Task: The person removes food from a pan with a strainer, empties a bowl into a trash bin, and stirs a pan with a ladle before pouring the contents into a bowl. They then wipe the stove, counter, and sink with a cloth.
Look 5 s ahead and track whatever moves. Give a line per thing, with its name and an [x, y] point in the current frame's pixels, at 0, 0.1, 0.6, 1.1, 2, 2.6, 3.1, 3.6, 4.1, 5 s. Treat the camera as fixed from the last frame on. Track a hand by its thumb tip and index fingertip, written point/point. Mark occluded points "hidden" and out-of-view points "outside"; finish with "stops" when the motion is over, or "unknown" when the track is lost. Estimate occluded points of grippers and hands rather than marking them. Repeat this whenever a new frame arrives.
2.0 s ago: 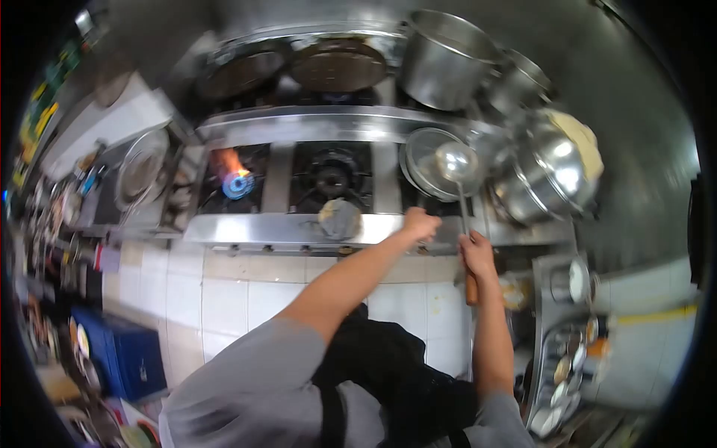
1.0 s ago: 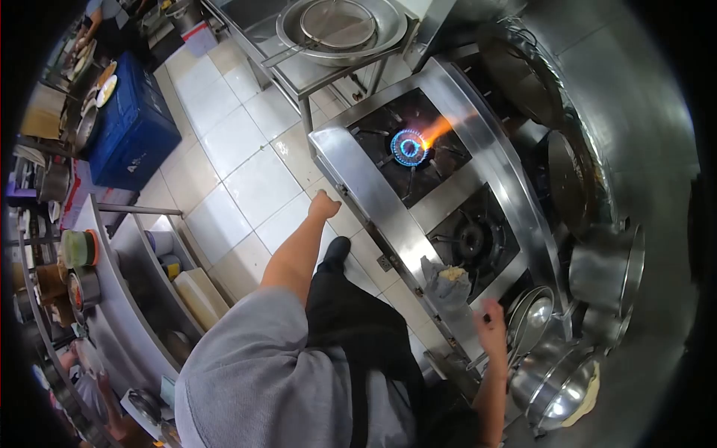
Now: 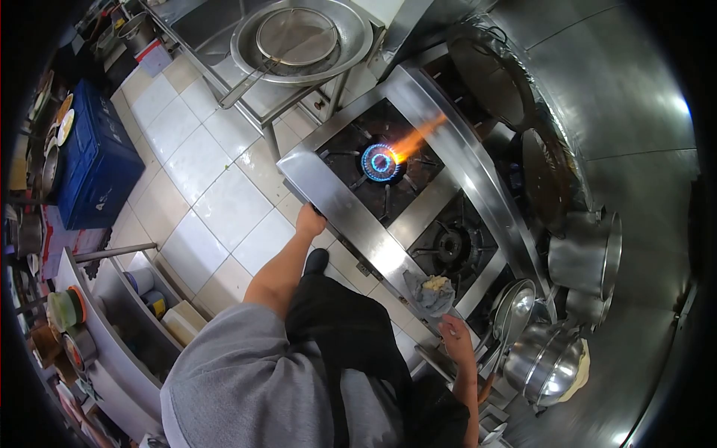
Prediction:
grey and yellow cloth: [431, 295] [431, 295] [431, 295] [426, 286] [318, 177] [380, 88] [465, 184] [397, 100] [407, 228] [454, 173]
left hand: [323, 214]/[318, 208] [324, 215]/[318, 209] [326, 226]/[317, 212] [262, 311]/[250, 303] [209, 280]/[206, 280] [223, 274]/[217, 274] [239, 308]/[237, 311] [233, 285]/[231, 288] [234, 286]/[232, 289] [241, 280]/[239, 283]
right hand: [441, 328]/[444, 318] [440, 328]/[444, 319] [440, 325]/[445, 314] [419, 294]/[440, 281] [313, 202]/[308, 183] [386, 93]/[381, 91] [464, 191]/[466, 183] [414, 121]/[408, 104] [401, 238]/[401, 226] [451, 188]/[452, 177]

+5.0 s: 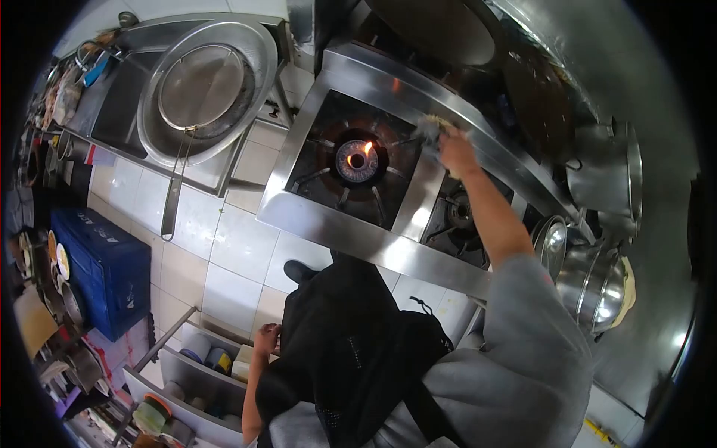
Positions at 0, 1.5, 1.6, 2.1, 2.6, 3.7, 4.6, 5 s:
grey and yellow cloth: [439, 136] [372, 85] [316, 71] [418, 112] [292, 147] [410, 188] [476, 109] [539, 174]
left hand: [279, 326]/[280, 327] [301, 340]/[303, 342] [302, 337]/[304, 339] [355, 359]/[357, 359] [312, 342]/[317, 343] [311, 336]/[311, 338] [311, 308]/[305, 306] [314, 326]/[310, 326]
right hand: [442, 157]/[439, 143] [388, 98]/[374, 93] [334, 86]/[321, 84] [428, 121]/[423, 115] [286, 169]/[273, 169] [431, 198]/[420, 187] [470, 131]/[473, 111] [529, 183]/[542, 183]

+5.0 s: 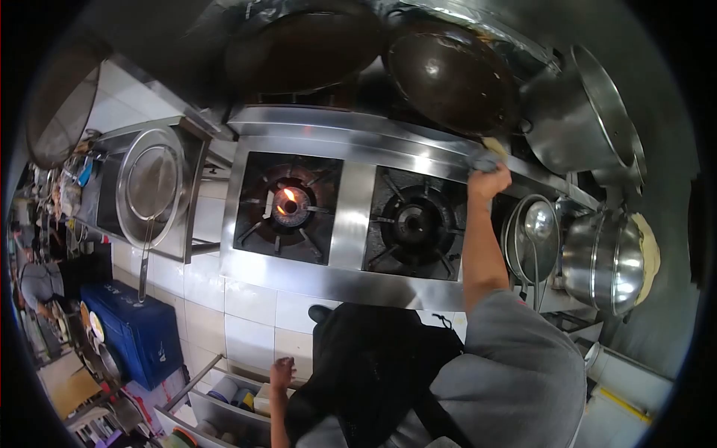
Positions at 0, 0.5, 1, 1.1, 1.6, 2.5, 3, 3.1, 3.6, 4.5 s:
grey and yellow cloth: [487, 156] [359, 161] [481, 223] [474, 261] [318, 276] [550, 299] [549, 280] [544, 295] [419, 308] [303, 319]
left hand: [293, 359]/[293, 359] [282, 345]/[282, 345] [294, 368]/[292, 361] [289, 369]/[289, 367] [281, 348]/[277, 342] [330, 409]/[325, 404] [335, 410]/[330, 410] [339, 406]/[333, 405] [342, 433]/[339, 431] [332, 414]/[337, 413]
right hand: [479, 170]/[495, 165] [396, 177]/[381, 164] [473, 256]/[480, 240] [464, 289]/[472, 273] [322, 307]/[307, 295] [543, 306]/[550, 291] [541, 292]/[545, 277] [532, 306]/[538, 291] [407, 321]/[395, 306] [307, 327]/[301, 329]

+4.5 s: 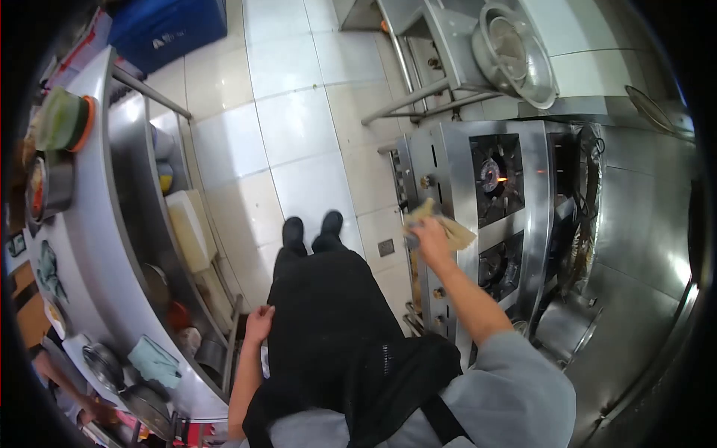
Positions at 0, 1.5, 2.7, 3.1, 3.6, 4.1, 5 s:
grey and yellow cloth: [437, 230] [378, 152] [397, 288] [477, 247] [464, 344] stops
left hand: [274, 308]/[273, 310] [308, 310]/[295, 303] [292, 320]/[284, 309] [315, 331]/[310, 318] [428, 303]/[422, 285] [438, 296]/[433, 289] [440, 296]/[438, 287]
right hand: [424, 235]/[415, 229] [393, 169]/[389, 168] [411, 299]/[409, 286] [464, 280]/[473, 268] [450, 360]/[464, 355] stops

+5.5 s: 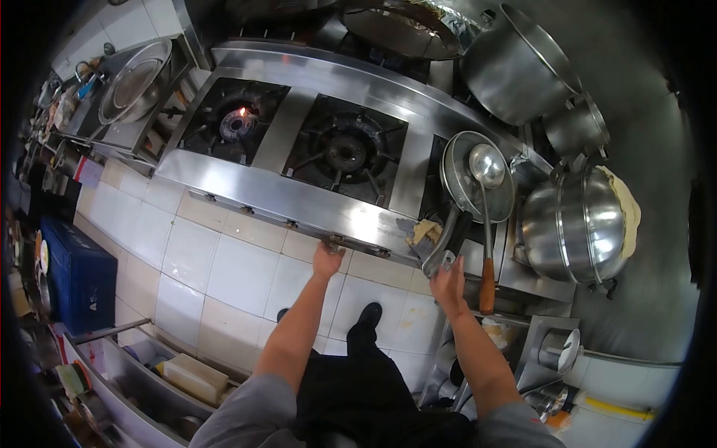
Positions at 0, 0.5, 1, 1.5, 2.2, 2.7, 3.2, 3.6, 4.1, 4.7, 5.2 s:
grey and yellow cloth: [427, 241] [494, 265] [294, 223] [164, 184] [61, 203] [80, 144] [77, 142] [54, 121] [52, 132] [61, 128] [52, 123]
left hand: [345, 251]/[333, 245] [293, 378]/[284, 377] [290, 435]/[292, 441] [222, 393]/[230, 396] [186, 364]/[191, 367] [126, 338]/[131, 342] [82, 254]/[87, 258] [91, 285]/[97, 290] [76, 311]/[83, 315] [63, 241]/[66, 247] [54, 228]/[56, 232]
right hand: [437, 270]/[446, 253] [486, 287]/[489, 271] [319, 239]/[311, 218] [214, 198]/[209, 177] [91, 185]/[84, 190] [105, 152]/[110, 134] [105, 133]/[108, 122] [71, 112]/[79, 106] [62, 128]/[64, 124] [81, 119]/[81, 116] [63, 132]/[66, 124]

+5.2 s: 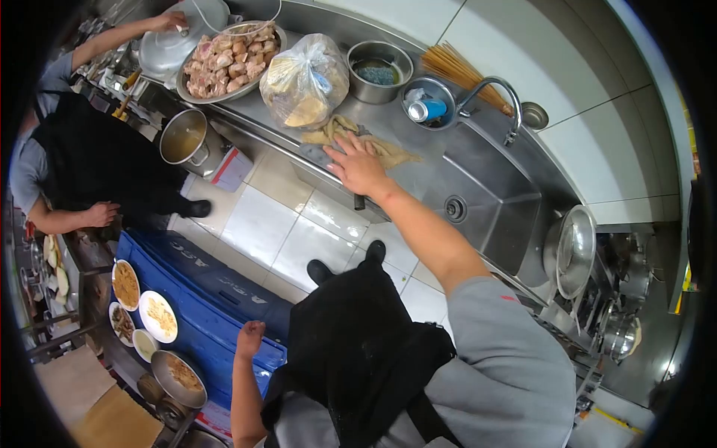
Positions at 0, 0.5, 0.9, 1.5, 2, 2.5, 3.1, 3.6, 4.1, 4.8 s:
grey and yellow cloth: [356, 143] [428, 153] [358, 144] [460, 164] [373, 134] [344, 167] hidden hidden hidden hidden
left hand: [264, 325]/[263, 327] [293, 367]/[293, 364] [268, 316]/[266, 319] [316, 292]/[309, 293] [318, 87]/[305, 68] [275, 178]/[262, 157] [342, 352]/[345, 356] [380, 327]/[386, 329] unknown
right hand: [341, 159]/[342, 140] [443, 156]/[446, 146] [328, 153]/[330, 132] [445, 164]/[448, 148] [374, 171]/[366, 143] [321, 77]/[306, 57] [312, 78]/[300, 63] [290, 70]/[283, 63] unknown

